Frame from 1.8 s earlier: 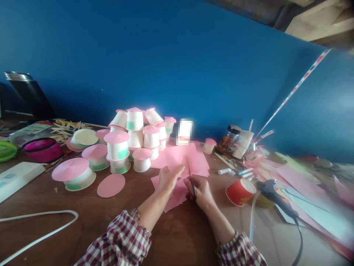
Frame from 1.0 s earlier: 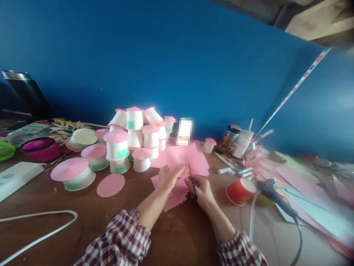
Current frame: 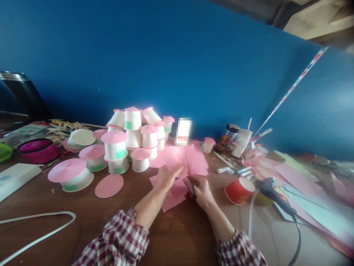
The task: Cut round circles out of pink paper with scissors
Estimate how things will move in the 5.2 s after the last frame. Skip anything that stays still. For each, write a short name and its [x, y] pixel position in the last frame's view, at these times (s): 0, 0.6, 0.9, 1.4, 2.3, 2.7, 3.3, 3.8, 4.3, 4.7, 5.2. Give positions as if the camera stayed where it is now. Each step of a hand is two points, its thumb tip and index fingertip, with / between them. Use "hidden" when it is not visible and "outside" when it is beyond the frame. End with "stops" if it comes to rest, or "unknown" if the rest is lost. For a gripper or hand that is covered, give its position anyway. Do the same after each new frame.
dark-handled scissors: [191, 181] [192, 183] [192, 183] [192, 183] [192, 182] [192, 182] [191, 181] [202, 173] [202, 171] [198, 173] [196, 172]
left hand: [183, 165]/[179, 166] [182, 166]/[179, 166] [182, 166]/[179, 166] [182, 165]/[178, 166] [183, 164]/[180, 165] [182, 164]/[180, 164] [179, 161]/[176, 160] [178, 162]/[175, 160] [182, 166]/[181, 165] [182, 165]/[178, 165] [182, 165]/[178, 165]
right hand: [183, 180]/[188, 187] [183, 180]/[189, 188] [183, 180]/[189, 189] [183, 180]/[189, 189] [184, 181]/[188, 188] [184, 181]/[189, 189] [183, 182]/[183, 185] [194, 171]/[196, 165] [197, 173]/[197, 168] [191, 175]/[192, 173] [188, 174]/[191, 172]

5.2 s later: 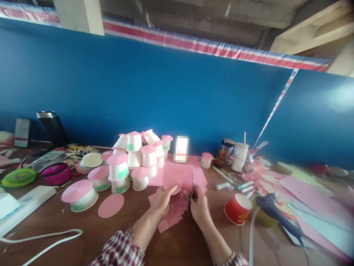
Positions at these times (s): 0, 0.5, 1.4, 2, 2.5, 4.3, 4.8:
right hand: [184, 192]/[187, 190] [183, 190]/[185, 187] [186, 188]/[188, 188] [189, 188]/[191, 188] [188, 189]/[190, 190] [187, 192]/[188, 182] [189, 191]/[191, 181]

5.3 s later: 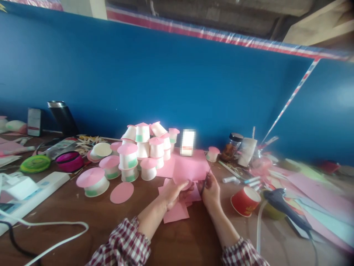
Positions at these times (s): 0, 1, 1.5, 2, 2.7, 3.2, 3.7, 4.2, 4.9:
pink paper sheet: [190, 171] [198, 167] [197, 168] [196, 167] [193, 168] [189, 168] [187, 167] [185, 168] [184, 168]
left hand: [191, 179]/[190, 179] [174, 167]/[173, 163] [167, 162]/[173, 162] [184, 175]/[185, 173] [181, 170]/[182, 173] [177, 168]/[175, 168] [181, 171]/[179, 170] [182, 174]/[177, 169] [182, 174]/[182, 174]
right hand: [199, 181]/[202, 171] [203, 179]/[204, 176] [201, 179]/[204, 174] [200, 180]/[204, 174] [196, 182]/[199, 174] [196, 182]/[198, 174] stops

